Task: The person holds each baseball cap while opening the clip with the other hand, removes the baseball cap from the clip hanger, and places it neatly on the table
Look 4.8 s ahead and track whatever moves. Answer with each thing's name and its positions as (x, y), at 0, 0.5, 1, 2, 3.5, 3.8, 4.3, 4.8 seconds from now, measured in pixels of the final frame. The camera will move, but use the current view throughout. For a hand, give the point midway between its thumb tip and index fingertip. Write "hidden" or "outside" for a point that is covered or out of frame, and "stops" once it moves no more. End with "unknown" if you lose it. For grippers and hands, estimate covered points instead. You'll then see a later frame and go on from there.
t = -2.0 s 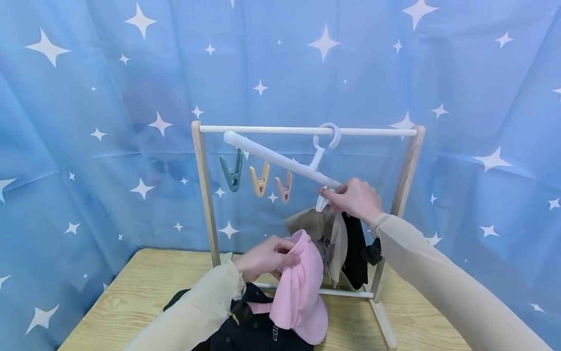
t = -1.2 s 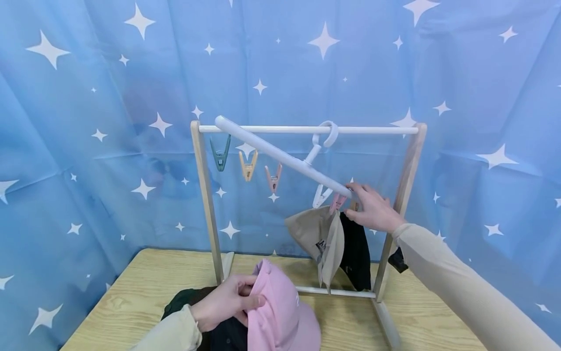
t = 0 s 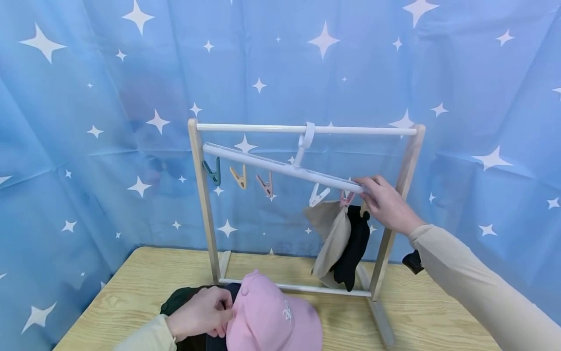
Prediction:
pink baseball cap: (270, 317) (271, 318) (280, 324) stops
beige baseball cap: (330, 237) (330, 237) (330, 237) (331, 231) (337, 245) (336, 246) (333, 259) (314, 289)
left hand: (241, 316) (255, 286) (285, 271) (350, 223) (349, 220) (350, 223) (345, 234) (330, 255)
right hand: (364, 186) (370, 178) (372, 174) (367, 175) (357, 192) (359, 191) (355, 195) (350, 197)

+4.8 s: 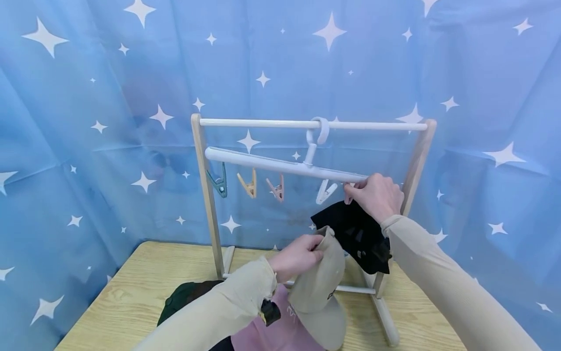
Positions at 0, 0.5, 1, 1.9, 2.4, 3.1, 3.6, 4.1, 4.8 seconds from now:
beige baseball cap: (319, 289) (306, 306) (303, 317) (300, 336) stops
black baseball cap: (358, 234) (358, 234) (358, 234) (358, 234) (358, 234) (358, 234) (358, 234) (359, 270) (351, 283)
white hanger with colored clips: (306, 170) (303, 167) (304, 165) (295, 166) (298, 170) (306, 171) stops
left hand: (336, 253) (313, 281) (294, 302) (273, 295) (296, 275) (327, 265) (370, 254) (382, 252) (380, 253)
right hand: (356, 194) (354, 199) (356, 202) (371, 191) (382, 191) (403, 189) (400, 195) (393, 204) (387, 209)

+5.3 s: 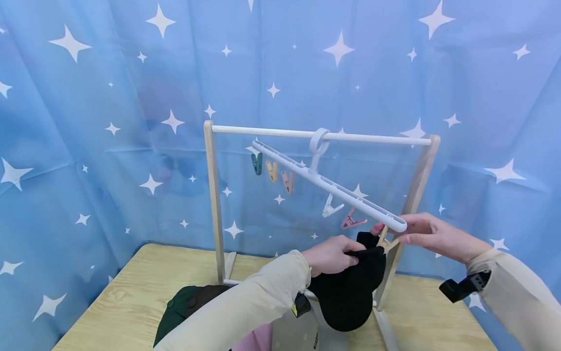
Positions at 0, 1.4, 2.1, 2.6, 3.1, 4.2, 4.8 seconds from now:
black baseball cap: (352, 285) (337, 301) (332, 313) (325, 325) (324, 328) stops
left hand: (372, 263) (351, 264) (342, 291) (325, 305) (310, 322) (218, 262) (192, 253)
right hand: (397, 231) (407, 214) (406, 192) (398, 198) (396, 199) (413, 247) (414, 265)

